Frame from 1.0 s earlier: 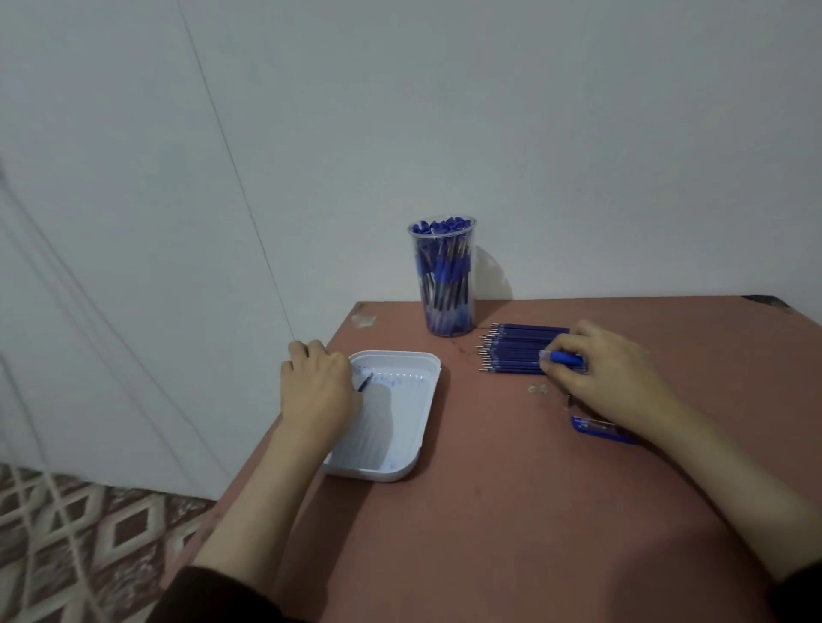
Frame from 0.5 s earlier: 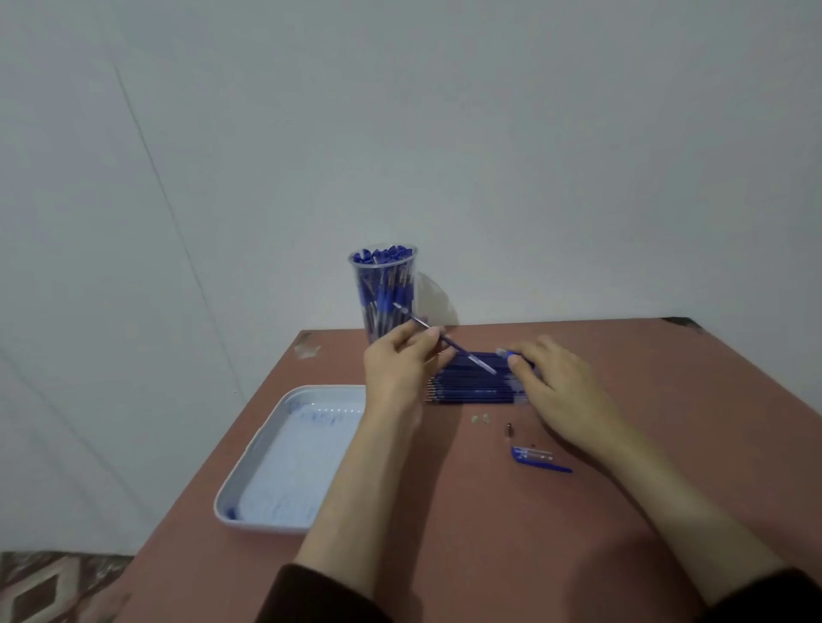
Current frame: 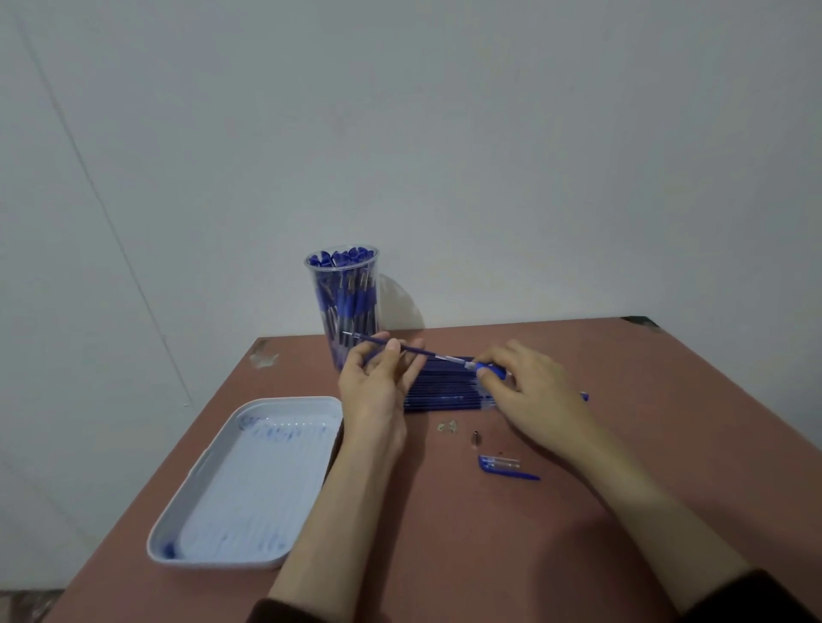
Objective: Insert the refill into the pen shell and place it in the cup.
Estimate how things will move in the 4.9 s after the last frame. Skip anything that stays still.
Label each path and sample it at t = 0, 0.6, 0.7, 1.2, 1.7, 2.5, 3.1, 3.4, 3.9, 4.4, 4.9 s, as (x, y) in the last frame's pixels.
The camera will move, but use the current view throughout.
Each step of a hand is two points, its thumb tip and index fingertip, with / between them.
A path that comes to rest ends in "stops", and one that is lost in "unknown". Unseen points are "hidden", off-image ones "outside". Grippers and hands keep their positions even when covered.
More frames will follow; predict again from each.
blue ink refill: (405, 348) (404, 347) (403, 349) (449, 333) (484, 327) hidden hidden hidden hidden hidden hidden
clear pen shell with blue grip: (520, 379) (517, 377) (517, 378) (496, 358) (502, 347) (493, 364) (484, 372) (488, 372) (487, 376) (503, 372) (519, 353)
small metal pen tip: (477, 438) (477, 438) (477, 438) (477, 438) (466, 404) (450, 349) (449, 338) (455, 336) (453, 340) (473, 332) (481, 335)
clear pen cap with blue clip: (505, 466) (505, 466) (505, 466) (505, 466) (505, 466) (505, 466) (505, 466) (505, 466) (505, 466) (505, 466) (453, 390)
left hand: (397, 340)/(392, 334) (397, 339)/(393, 337) (396, 340)/(393, 338) (457, 358)/(457, 336) (479, 412)/(485, 407) (452, 352)/(438, 325) (466, 333)/(472, 333) (459, 331)/(464, 326) (460, 336)/(471, 340) (469, 357)/(467, 336) (470, 400)/(464, 387)
right hand: (482, 363)/(471, 362) (482, 365)/(471, 365) (480, 366)/(470, 365) (476, 355)/(464, 349) (493, 339)/(479, 336) (467, 360)/(464, 358) (463, 349)/(452, 352) (468, 347)/(456, 350) (465, 350)/(453, 354) (485, 346)/(476, 354) (502, 354)/(490, 344)

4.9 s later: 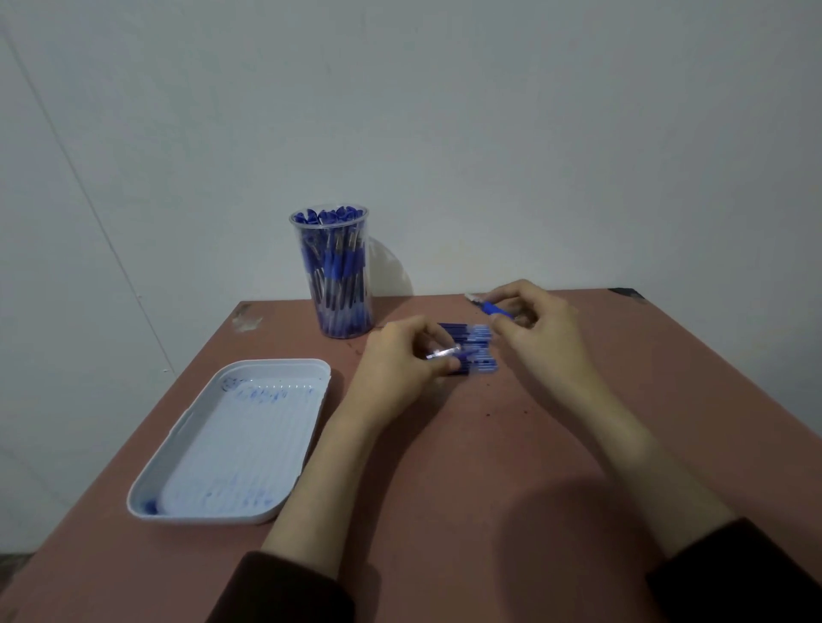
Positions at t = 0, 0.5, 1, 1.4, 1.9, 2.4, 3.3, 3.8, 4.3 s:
clear pen shell with blue grip: (511, 317) (508, 332) (504, 338) (495, 342) (425, 290) (312, 196) hidden hidden hidden
small metal pen tip: (473, 299) (452, 338) (447, 343) (446, 341) hidden hidden hidden hidden hidden
clear pen cap with blue clip: (443, 353) (433, 339) (437, 345) (436, 343) (369, 255) (296, 143) hidden hidden hidden
white plastic tray: (236, 438) (236, 438) (236, 438) (236, 438) (236, 438) (236, 438) (236, 438) (300, 409) (314, 407)
left hand: (460, 364)/(454, 350) (444, 346)/(439, 332) (453, 357)/(444, 346) (454, 352)/(444, 343) (382, 258)/(374, 244) (297, 150)/(290, 111) (331, 377)/(279, 315) (380, 377)/(312, 327) (369, 266)/(307, 239)
right hand: (493, 318)/(481, 308) (484, 342)/(463, 336) (469, 349)/(456, 341) (466, 345)/(455, 336) (443, 334)/(447, 276) (432, 349)/(430, 294) (431, 354)/(430, 305) (453, 348)/(452, 310) (457, 344)/(455, 305)

